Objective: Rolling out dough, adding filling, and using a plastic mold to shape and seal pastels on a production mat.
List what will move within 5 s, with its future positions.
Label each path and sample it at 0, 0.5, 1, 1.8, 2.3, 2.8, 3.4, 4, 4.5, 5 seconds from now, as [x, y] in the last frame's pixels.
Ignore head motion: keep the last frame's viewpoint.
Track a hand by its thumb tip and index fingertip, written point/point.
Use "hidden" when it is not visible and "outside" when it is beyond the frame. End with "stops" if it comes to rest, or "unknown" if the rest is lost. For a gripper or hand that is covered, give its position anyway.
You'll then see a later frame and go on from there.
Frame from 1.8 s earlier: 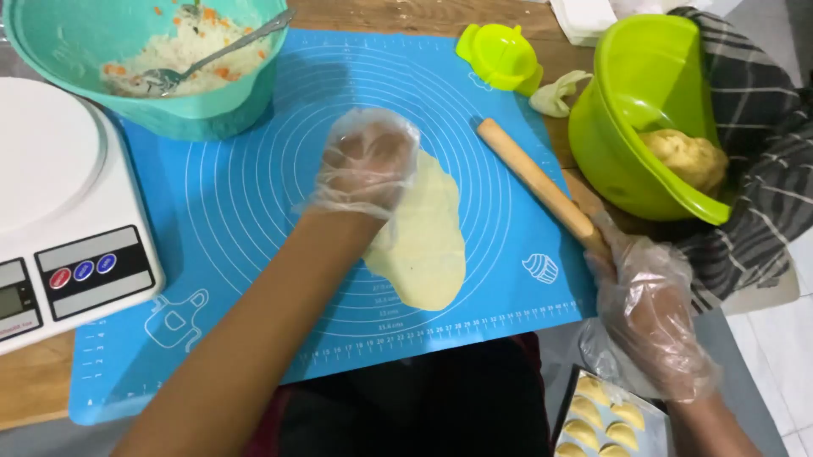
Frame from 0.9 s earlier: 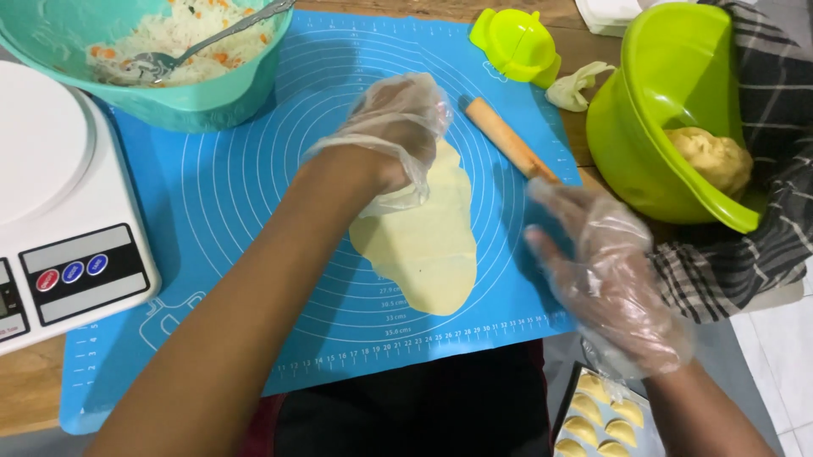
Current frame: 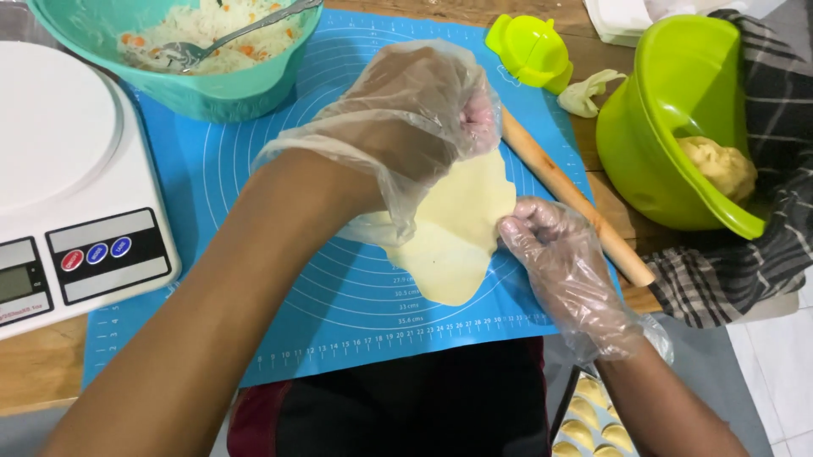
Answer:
flat dough sheet: [451, 222] [525, 265] [468, 206] [422, 217] [431, 216] stops
wooden rolling pin: [572, 196] [572, 196] [572, 196] [572, 196] [572, 196] [546, 173] [442, 230] [427, 200] [427, 175] [427, 154]
left hand: [472, 142]/[460, 146] [441, 124]/[437, 129] [453, 106]/[461, 115] [322, 267]/[346, 246] [414, 317]/[416, 272] [420, 326]/[387, 283] [410, 194]/[364, 119] [389, 130]/[342, 73] [384, 91]/[343, 58] [385, 79]/[357, 74]
right hand: [501, 229]/[496, 235] [543, 281]/[523, 254] [520, 209]/[512, 209] [471, 311]/[433, 259] [544, 260]/[549, 204] [552, 202]/[551, 176] [487, 192]/[477, 140] [461, 132]/[461, 71] [468, 90]/[466, 49] [466, 47]/[475, 38]

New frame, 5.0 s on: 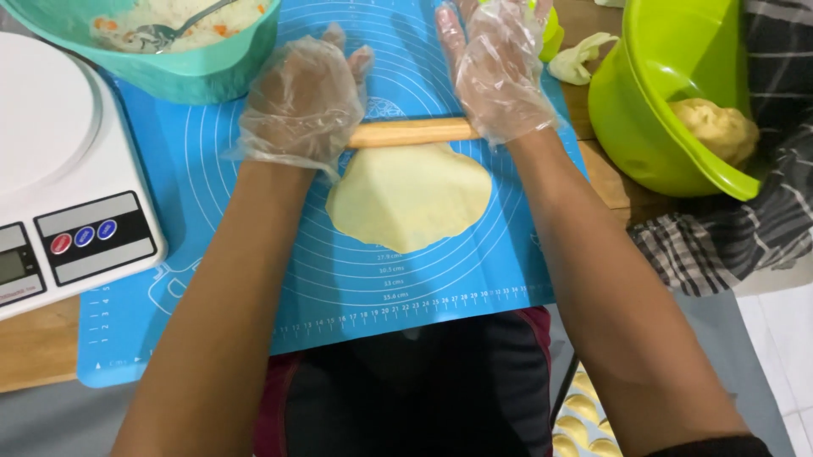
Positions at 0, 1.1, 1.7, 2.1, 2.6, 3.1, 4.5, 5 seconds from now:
wooden rolling pin: [412, 132] [420, 127] [407, 116] [444, 178] [440, 136] [434, 128] [435, 106] [426, 102]
left hand: [363, 53]/[333, 49] [374, 86]/[343, 45] [373, 104]/[335, 79] [419, 161]/[392, 111] [414, 74]/[381, 6] [410, 54]/outside [402, 10]/outside [381, 84]/[368, 77]
right hand: [446, 13]/[456, 4] [448, 34]/[455, 51] [441, 71]/[459, 85] [487, 122]/[489, 110] [491, 72]/[517, 8] [479, 75]/[472, 35] [488, 24]/[498, 26] [463, 72]/[461, 80]

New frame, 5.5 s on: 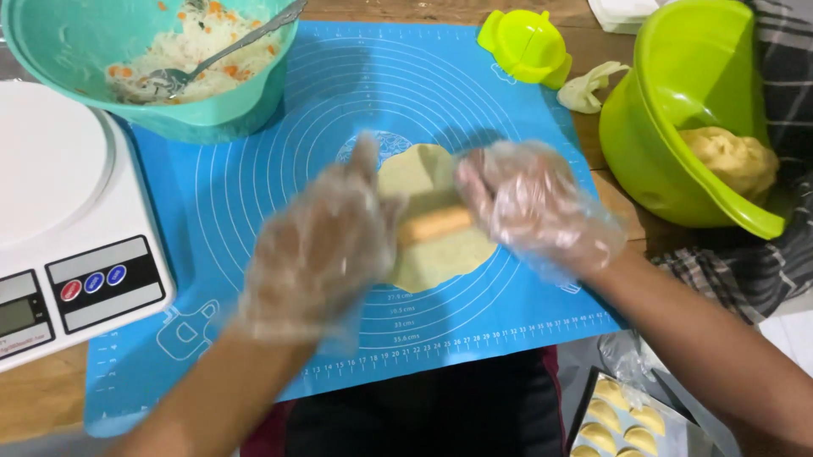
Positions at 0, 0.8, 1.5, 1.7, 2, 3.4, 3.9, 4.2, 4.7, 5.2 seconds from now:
wooden rolling pin: [432, 225] [403, 196] [401, 175] [406, 175] [408, 162] [392, 136] [414, 143] [419, 161] [424, 171] [413, 128]
left hand: [394, 183]/[356, 130] [346, 126]/[289, 60] [360, 98]/[325, 109] [377, 161]/[337, 85] [364, 124]/[320, 65] [335, 93]/[308, 79] [354, 128]/[324, 96] [375, 163]/[342, 123] [394, 192]/[360, 149] [375, 97]/[334, 100]
right hand: [474, 157]/[472, 154] [419, 104]/[411, 66] [413, 42]/[436, 53] [413, 60]/[427, 64] [416, 52]/[406, 60] [442, 43]/[429, 59] [451, 22]/[436, 49] [452, 40]/[434, 61] [466, 83]/[447, 81] [468, 56]/[447, 32]

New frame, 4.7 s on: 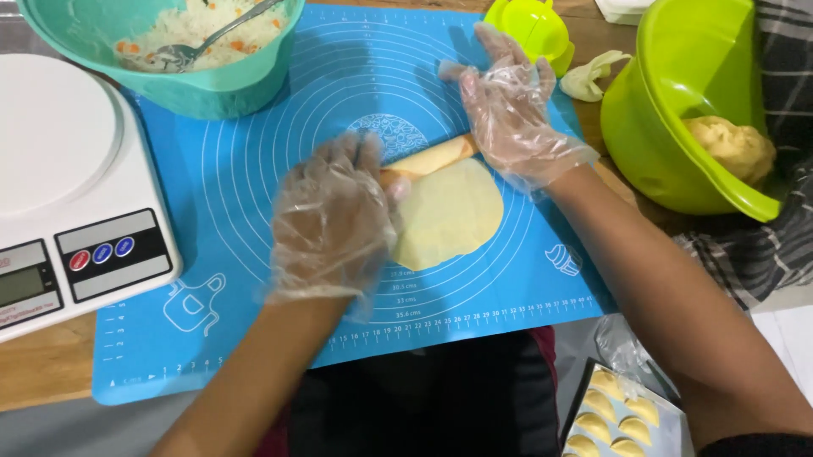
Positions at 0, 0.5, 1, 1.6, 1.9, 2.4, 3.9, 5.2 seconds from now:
wooden rolling pin: [426, 160] [415, 121] [403, 105] [409, 145] [417, 142] [424, 153] [436, 158] [430, 131]
left hand: [397, 178]/[364, 137] [378, 89]/[338, 92] [350, 120]/[326, 102] [375, 156]/[345, 154] [380, 92]/[349, 99] [374, 117]/[333, 73] [399, 117]/[345, 66] [381, 69]/[346, 67]
right hand: [466, 75]/[448, 75] [468, 52]/[448, 28] [463, 30]/[447, 13] [451, 69]/[451, 51] [467, 16]/[442, 12] [438, 50]/[439, 36] [457, 82]/[463, 52] [452, 34]/[453, 16]

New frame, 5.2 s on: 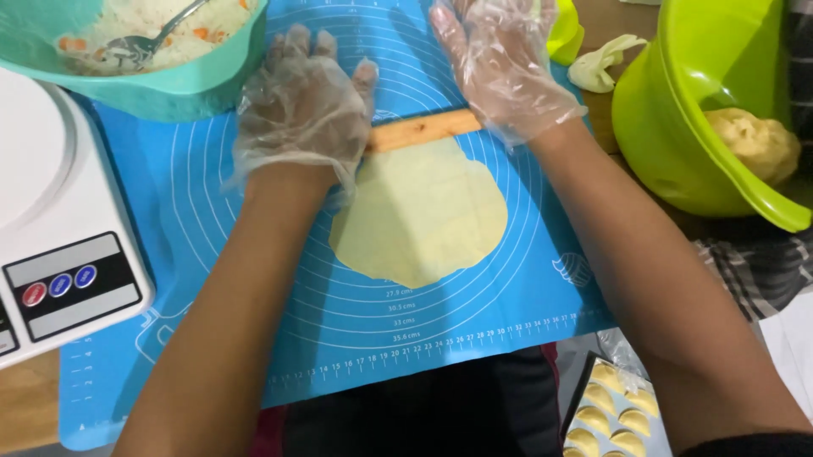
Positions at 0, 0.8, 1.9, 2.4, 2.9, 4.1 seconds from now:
wooden rolling pin: [419, 129] [429, 183] [468, 268] [444, 237] [458, 257] [450, 241]
left hand: [362, 60]/[322, 57] [386, 199]/[349, 142] [426, 365]/[400, 294] [433, 278]/[360, 214] [404, 238]/[350, 169] [413, 231]/[352, 161]
right hand: [442, 19]/outside [487, 129]/[474, 74] [550, 278]/[557, 195] [511, 173]/[504, 129] [499, 147]/[480, 98] [491, 140]/[469, 83]

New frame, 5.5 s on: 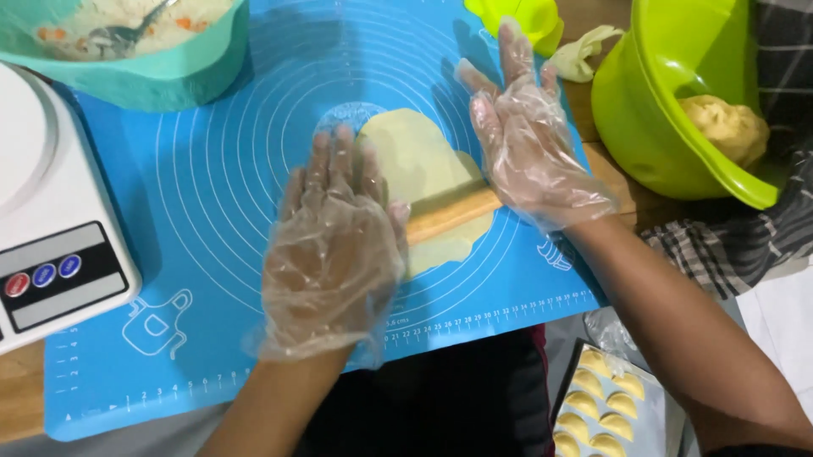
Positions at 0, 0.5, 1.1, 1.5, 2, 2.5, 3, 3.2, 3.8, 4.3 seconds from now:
wooden rolling pin: [440, 220] [450, 237] [442, 215] [428, 183] [421, 181] [428, 255] [406, 163] [413, 150] [413, 201] [406, 132]
left hand: [394, 206]/[365, 137] [428, 259]/[402, 191] [417, 215]/[372, 155] [388, 137]/[336, 89] [371, 121]/[320, 83] [439, 311]/[401, 234] [422, 173]/[384, 111] [400, 132]/[365, 93] [373, 196]/[333, 134] [382, 81]/[331, 32]
right hand: [475, 102]/[467, 98] [488, 150]/[476, 96] [464, 106]/[472, 56] [453, 50]/[464, 25] [445, 36]/[457, 4] [499, 197]/[482, 121] [445, 75]/[425, 27] [440, 63]/[426, 26] [461, 156]/[440, 85] [423, 66]/[423, 39]

